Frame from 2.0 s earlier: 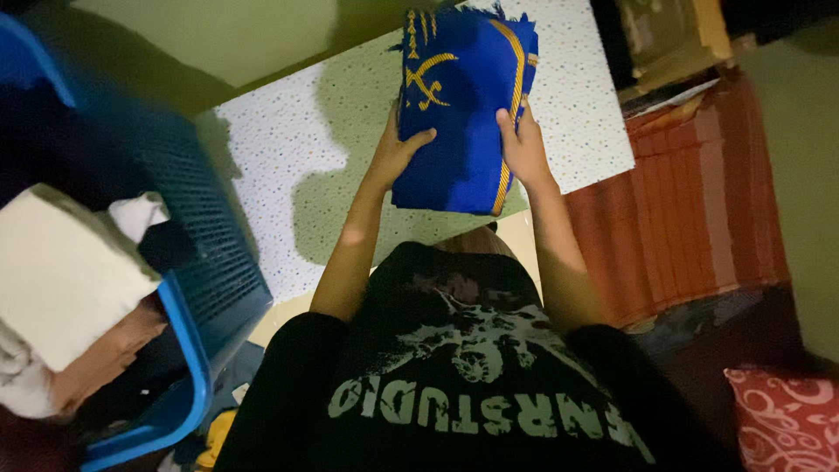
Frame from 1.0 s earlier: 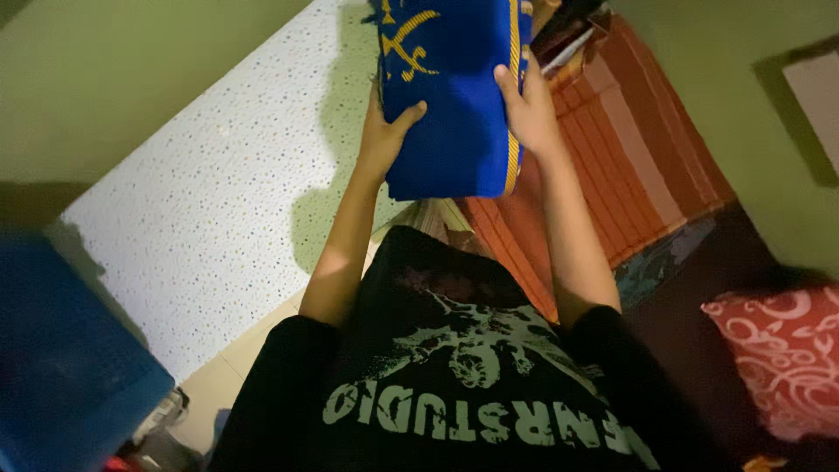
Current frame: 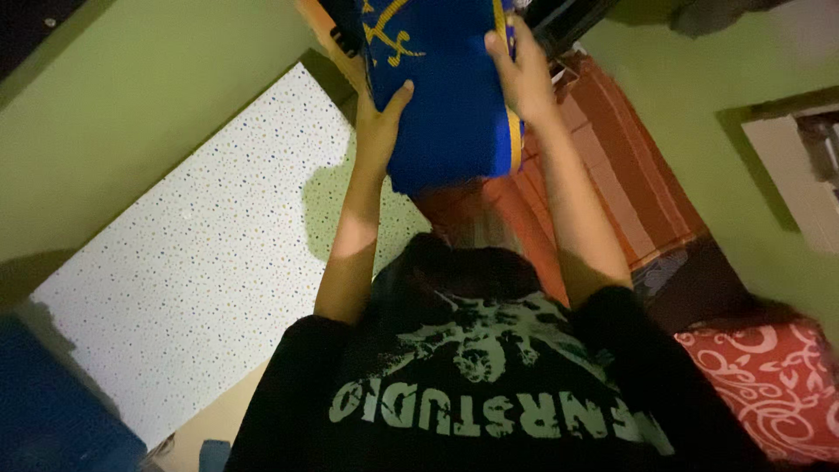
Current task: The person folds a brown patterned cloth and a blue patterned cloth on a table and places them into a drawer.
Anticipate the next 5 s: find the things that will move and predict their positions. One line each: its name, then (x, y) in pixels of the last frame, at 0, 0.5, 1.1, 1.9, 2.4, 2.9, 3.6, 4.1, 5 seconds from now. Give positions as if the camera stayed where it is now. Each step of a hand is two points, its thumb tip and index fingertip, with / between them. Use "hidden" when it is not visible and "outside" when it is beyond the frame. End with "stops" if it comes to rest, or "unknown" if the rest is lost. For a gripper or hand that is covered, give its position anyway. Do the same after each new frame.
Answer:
blue cloth with gold pattern: (443, 79) (438, 68) (448, 25) (439, 45) (443, 42) (424, 49) stops
left hand: (409, 83)/(392, 60) (403, 74)/(386, 54) (424, 50)/(393, 38) (466, 111)/(401, 84) (443, 78)/(407, 51) (473, 34)/(479, 1) (470, 37)/(466, 5) (475, 39)/(472, 6) (520, 5)/outside
right hand: (490, 38)/(495, 17) (472, 23)/outside (483, 2)/outside (481, 89)/(463, 59) (489, 82)/(479, 44) (483, 24)/outside (477, 26)/outside (479, 25)/outside outside

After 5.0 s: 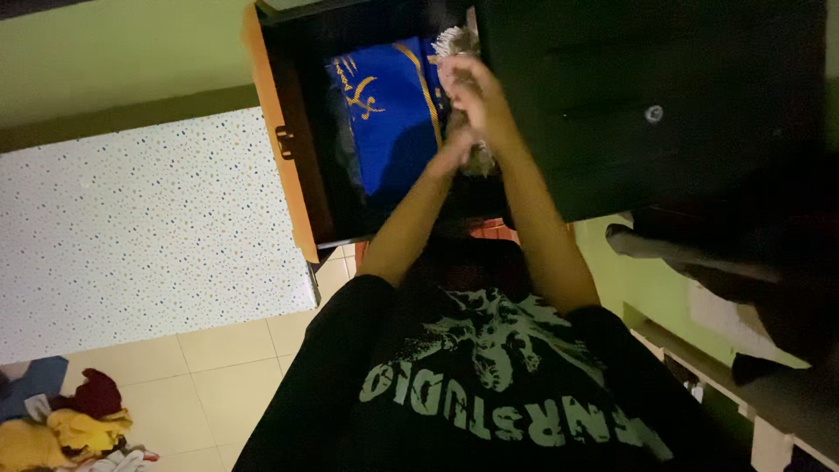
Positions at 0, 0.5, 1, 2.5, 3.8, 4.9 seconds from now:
brown cloth with white star pattern: (464, 98) (461, 105) (462, 106) (406, 112) stops
left hand: (487, 102)/(483, 90) (468, 114)/(455, 109) (491, 121)/(500, 129) (399, 156)/(401, 158) (397, 141)/(396, 133) (406, 135)/(399, 132)
right hand: (454, 84)/(447, 63) (465, 61)/(456, 49) (459, 65)/(451, 51) (432, 130)/(440, 119) (477, 100)/(488, 95) (501, 91)/(497, 85)

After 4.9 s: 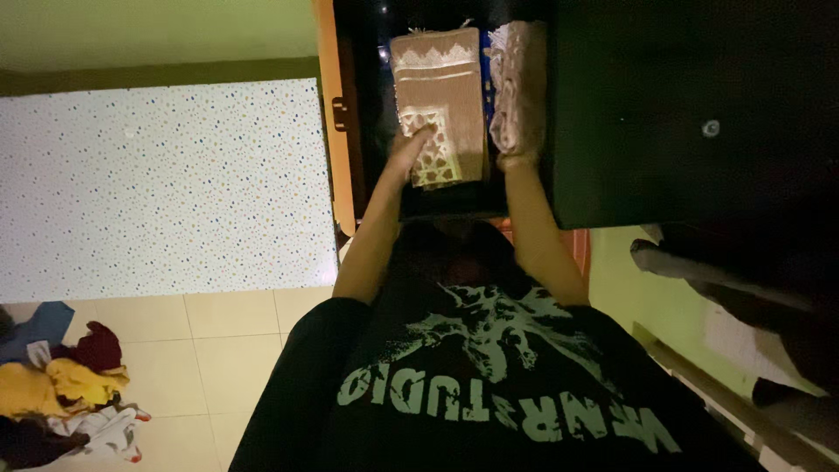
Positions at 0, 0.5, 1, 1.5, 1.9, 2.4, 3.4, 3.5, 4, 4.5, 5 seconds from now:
brown cloth with white star pattern: (439, 108) (416, 96) (411, 79) (440, 63) (472, 74) (467, 71) (424, 88) (419, 93) (442, 146) (420, 118) (410, 84)
brown spotted cloth with fringe: (518, 89) (520, 77) (515, 82) (523, 79) (530, 88) (531, 82) (512, 68) (514, 66) (464, 82) (470, 102) (462, 164)
left hand: (433, 128)/(425, 124) (417, 101)/(395, 85) (395, 97)/(395, 95) (401, 58)/(421, 55) (458, 70)/(458, 62) (453, 79)/(458, 82) (404, 134)/(402, 103) (403, 141)/(401, 110) (437, 161)/(439, 156) (418, 145)/(392, 119) (402, 109)/(397, 92)
right hand: (535, 91)/(530, 85) (543, 95)/(535, 87) (511, 109)/(504, 101) (510, 118)/(506, 109) (504, 127)/(496, 120) (543, 124)/(509, 100) (520, 39)/(494, 48) (520, 39)/(483, 36) (480, 123)/(475, 132) (476, 106)/(476, 88) (480, 88)/(483, 78)

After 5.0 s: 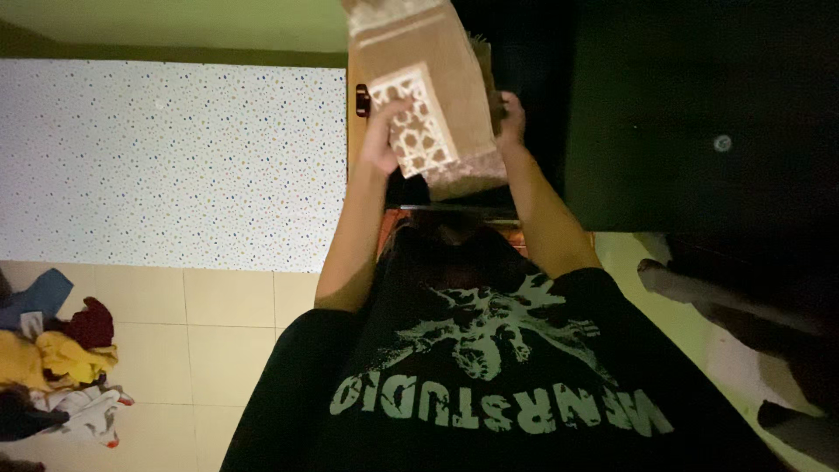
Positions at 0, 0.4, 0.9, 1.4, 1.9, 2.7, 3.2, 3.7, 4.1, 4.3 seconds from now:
brown cloth with white star pattern: (422, 81) (456, 112) (451, 101) (447, 107) (431, 94) (422, 110) (472, 106) (486, 102) stops
brown spotted cloth with fringe: (469, 164) (451, 36) (392, 67) (392, 67) (393, 54) (394, 34) (420, 48) (430, 42) (464, 27) (463, 32)
left hand: (413, 106)/(408, 88) (446, 142)/(447, 139) (446, 131)/(422, 110) (434, 122)/(427, 121) (412, 117)/(403, 101) (410, 112)/(389, 116) (453, 114)/(453, 116) (460, 110)/(461, 106) (468, 104)/(451, 86) (455, 106)/(456, 98)
right hand: (490, 89)/(494, 79) (502, 85)/(497, 87) (475, 97)/(486, 94) (469, 105)/(469, 110) (459, 96)/(460, 95) (456, 113)/(461, 112) (489, 107)/(490, 106) (512, 105)/(500, 104) (496, 124)/(489, 129) (494, 124)/(488, 125)

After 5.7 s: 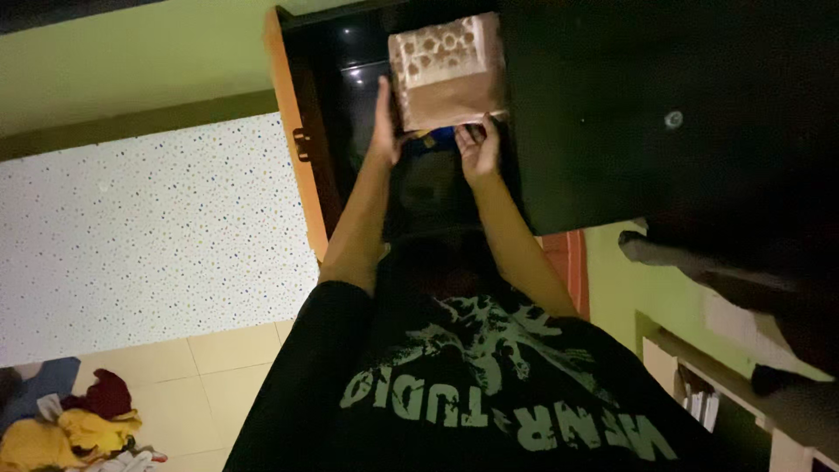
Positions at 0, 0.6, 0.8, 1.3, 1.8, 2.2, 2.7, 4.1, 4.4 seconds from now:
blue cloth with gold pattern: (430, 138) (445, 134) (444, 137) (439, 136) (496, 140) stops
brown cloth with white star pattern: (447, 72) (455, 67) (455, 74) (450, 73) (448, 92) stops
left hand: (381, 83)/(412, 81) (425, 79)/(408, 74) (417, 77)/(426, 84) (400, 110)/(415, 121) (422, 147)/(410, 138) (393, 166)/(390, 157) (395, 189)/(390, 183) (438, 172)/(427, 186) (434, 159)/(422, 174)
right hand: (487, 119)/(480, 113) (476, 119)/(469, 115) (464, 128)/(457, 131) (459, 119)/(456, 115) (442, 131)/(441, 131) (425, 136)/(428, 149) (439, 142)/(444, 156) (466, 134)/(488, 131) (460, 123)/(483, 120)

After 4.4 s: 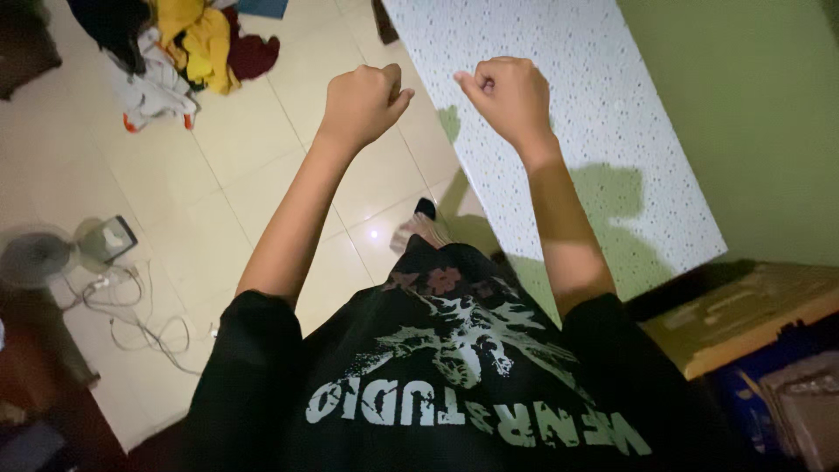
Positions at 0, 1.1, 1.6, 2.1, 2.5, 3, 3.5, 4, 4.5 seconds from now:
folded white cloth: hidden hidden outside outside outside (456, 11) (462, 58) (452, 48) (448, 43)
left hand: (411, 92)/(388, 96) outside outside outside outside (425, 15)/(435, 1) (400, 50)/(392, 33) (398, 35)/outside (363, 16)/outside
right hand: (459, 78)/(484, 95) (424, 16)/(451, 31) outside/(432, 3) outside outside (479, 61)/(505, 40) (470, 116)/(504, 99) (455, 91)/(459, 74) (507, 128)/(532, 107)

